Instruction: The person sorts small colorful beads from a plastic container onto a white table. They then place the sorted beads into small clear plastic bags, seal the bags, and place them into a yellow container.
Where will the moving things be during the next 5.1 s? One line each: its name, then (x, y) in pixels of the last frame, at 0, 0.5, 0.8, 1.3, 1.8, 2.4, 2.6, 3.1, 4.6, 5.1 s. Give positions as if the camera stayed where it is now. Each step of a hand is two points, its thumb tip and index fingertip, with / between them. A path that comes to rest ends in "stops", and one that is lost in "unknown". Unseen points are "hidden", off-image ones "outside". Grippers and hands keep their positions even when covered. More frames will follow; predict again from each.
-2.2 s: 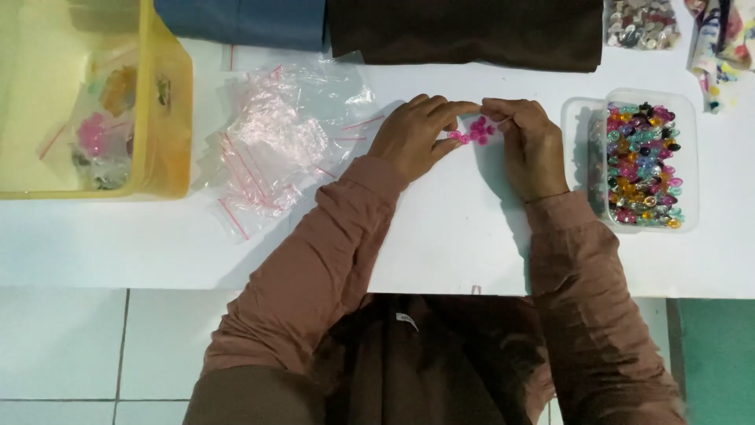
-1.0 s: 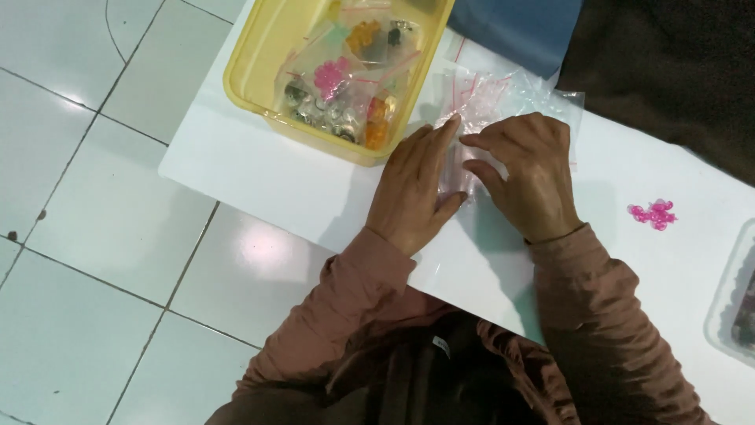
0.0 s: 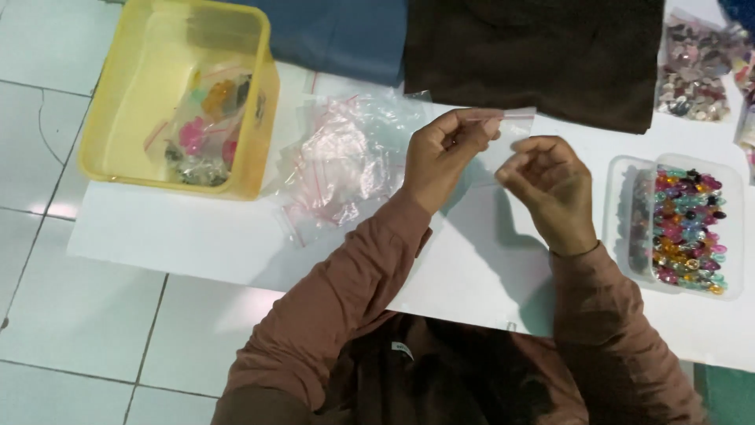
small clear zip bag: (500, 142) (526, 167) (533, 167) (523, 168) (515, 175) (513, 169) (503, 148) (514, 160) (516, 168) (505, 140)
left hand: (499, 124)/(498, 110) (528, 154)/(527, 150) (532, 168)/(526, 161) (526, 178)/(526, 158) (512, 196)/(529, 151) (526, 182)/(528, 153) (526, 160)/(522, 136) (536, 174)/(537, 144) (541, 183)/(535, 153) (518, 141)/(525, 120)
right hand: (495, 172)/(514, 149) (554, 156)/(559, 142) (552, 162)/(556, 152) (532, 170)/(532, 172) (517, 192)/(521, 188) (542, 185)/(532, 172) (558, 163)/(562, 138) (536, 176)/(532, 174) (539, 153)/(541, 149) (549, 172)/(543, 163)

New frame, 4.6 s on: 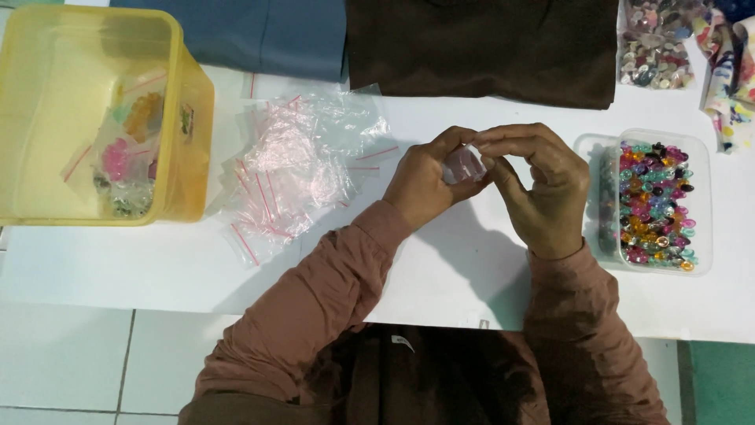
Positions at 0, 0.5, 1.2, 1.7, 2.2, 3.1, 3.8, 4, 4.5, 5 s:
small clear zip bag: (465, 164) (449, 136) (457, 161) (443, 148) (447, 154) (451, 160) (495, 119) (493, 123) (477, 156) (477, 159)
bunch of pink beads: (482, 166) (482, 166) (482, 166) (482, 166) (470, 174) (448, 187) (467, 150) (466, 154) (464, 177) (470, 175)
left hand: (492, 178)/(483, 147) (462, 136)/(468, 112) (489, 170)/(479, 151) (479, 148)/(470, 135) (475, 158)/(474, 144) (470, 132)/(498, 119) (481, 160)/(479, 131) (482, 159)/(481, 130) (477, 146)/(473, 138) (483, 150)/(481, 142)
right hand: (480, 150)/(480, 146) (502, 163)/(494, 155) (489, 148)/(481, 149) (498, 138)/(487, 132) (483, 167)/(478, 168) (453, 173)/(454, 163) (479, 155)/(488, 134) (477, 157)/(485, 135) (485, 149)/(485, 143) (487, 147)/(487, 144)

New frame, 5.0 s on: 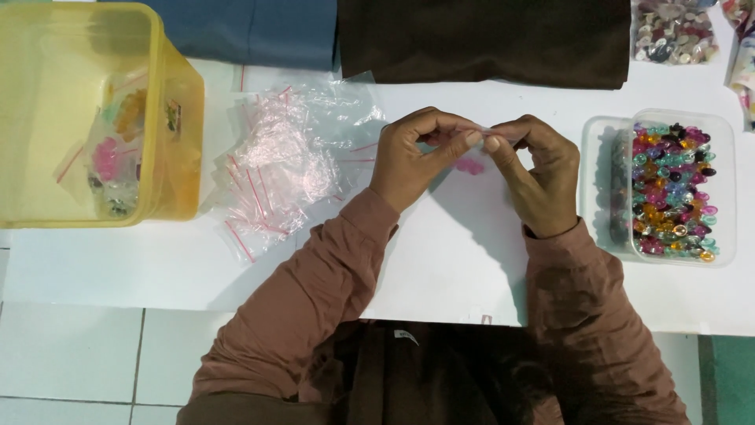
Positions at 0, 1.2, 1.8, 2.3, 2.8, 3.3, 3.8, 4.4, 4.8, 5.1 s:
small clear zip bag: (475, 148) (457, 134) (463, 150) (488, 129) (482, 118) (472, 140) (474, 149) (473, 140) (490, 136) (497, 137)
bunch of pink beads: (470, 165) (461, 112) (467, 130) (503, 113) (472, 147) (462, 159) (465, 163) (457, 155) (475, 164) (481, 165)
left hand: (481, 138)/(479, 130) (452, 117)/(444, 77) (466, 128)/(472, 104) (446, 110)/(452, 89) (469, 134)/(455, 75) (475, 124)/(478, 119) (481, 138)/(480, 129) (468, 117)/(476, 117) (482, 140)/(483, 138) (484, 144)/(486, 140)
right hand: (487, 135)/(487, 132) (467, 166)/(464, 152) (485, 131)/(488, 122) (500, 121)/(515, 108) (517, 118)/(538, 88) (493, 128)/(495, 122) (481, 135)/(487, 134) (496, 127)/(500, 130) (525, 116)/(523, 123) (533, 111)/(530, 121)

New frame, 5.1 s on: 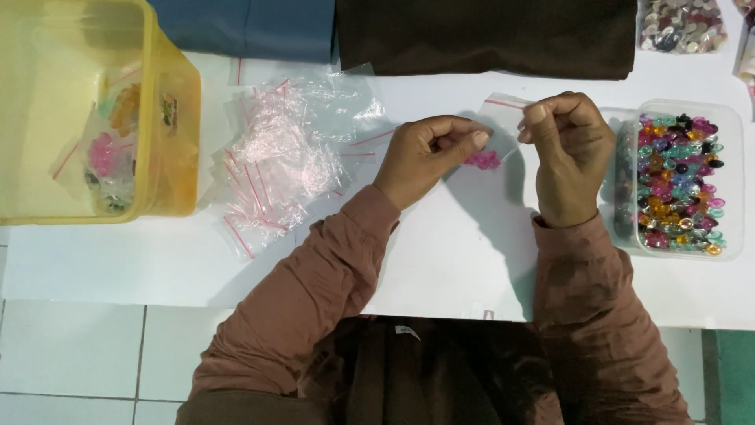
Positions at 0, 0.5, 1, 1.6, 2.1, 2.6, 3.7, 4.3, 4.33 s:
small clear zip bag: (498, 130) (493, 128) (479, 140) (477, 139) (474, 123) hidden (114, 106) hidden hidden
bunch of pink beads: (481, 159) (491, 148) (474, 156) (468, 159) (462, 147) hidden outside (175, 110) (175, 110)
left hand: (484, 138)/(487, 133) (487, 141)/(481, 120) (478, 125)/(478, 121) (472, 118)/(473, 117) (454, 105)/(457, 92) (400, 142)/(417, 123) (145, 211)/(123, 173) (371, 184)/(360, 135) (418, 192)/(418, 145)
right hand: (534, 103)/(531, 113) (532, 104)/(528, 115) (485, 129)/(491, 127) (490, 125)/(494, 124) (455, 149)/(465, 136) (417, 147)/(420, 118) (134, 97)/(113, 94) (479, 163)/(461, 115) (510, 161)/(498, 117)

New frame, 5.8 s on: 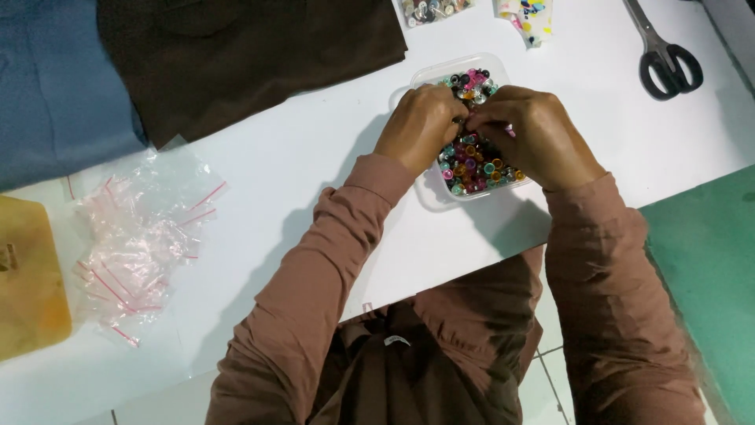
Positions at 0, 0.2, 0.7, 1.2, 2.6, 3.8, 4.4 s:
pair of teal beads: hidden hidden (373, 146) (315, 184) (307, 181) stops
left hand: (453, 123)/(456, 123) (459, 115)/(469, 107) (372, 155)/(375, 143) (321, 183)/(324, 164) (451, 137)/(480, 126) (453, 119)/(463, 101) (452, 123)/(455, 105)
right hand: (477, 131)/(466, 125) (481, 132)/(471, 122) (457, 133)/(451, 126) (352, 195)/(348, 193) (484, 112)/(477, 103) (462, 128)/(446, 128) (457, 144)/(454, 132)

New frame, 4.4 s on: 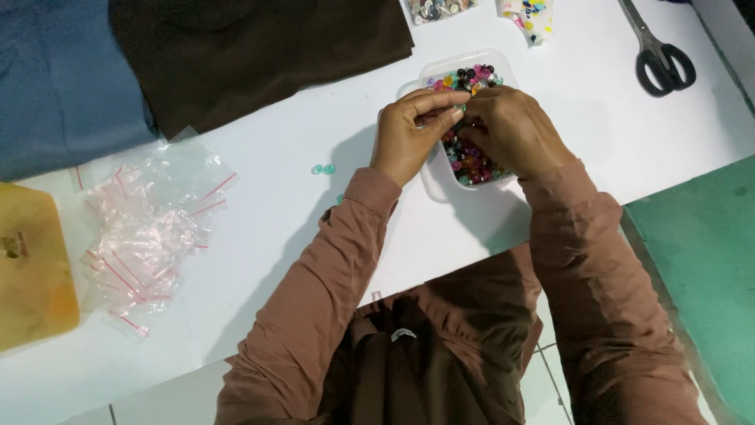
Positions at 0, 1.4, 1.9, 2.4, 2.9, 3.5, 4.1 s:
teal bead: (461, 107) (314, 142) (304, 166) (317, 166) stops
teal bead: hidden (394, 130) (327, 156) (326, 159) (331, 164) stops
left hand: (463, 110)/(466, 92) (317, 146)/(322, 135) (317, 185)/(307, 141) (332, 183)/(313, 128) (339, 203)/(318, 134) (448, 212)/(453, 184) (441, 207)/(448, 187)
right hand: (465, 133)/(463, 121) (392, 137)/(386, 124) (333, 156)/(322, 145) (342, 187)/(323, 151) (350, 194)/(344, 179) (456, 153)/(454, 138) (447, 159)/(445, 141)

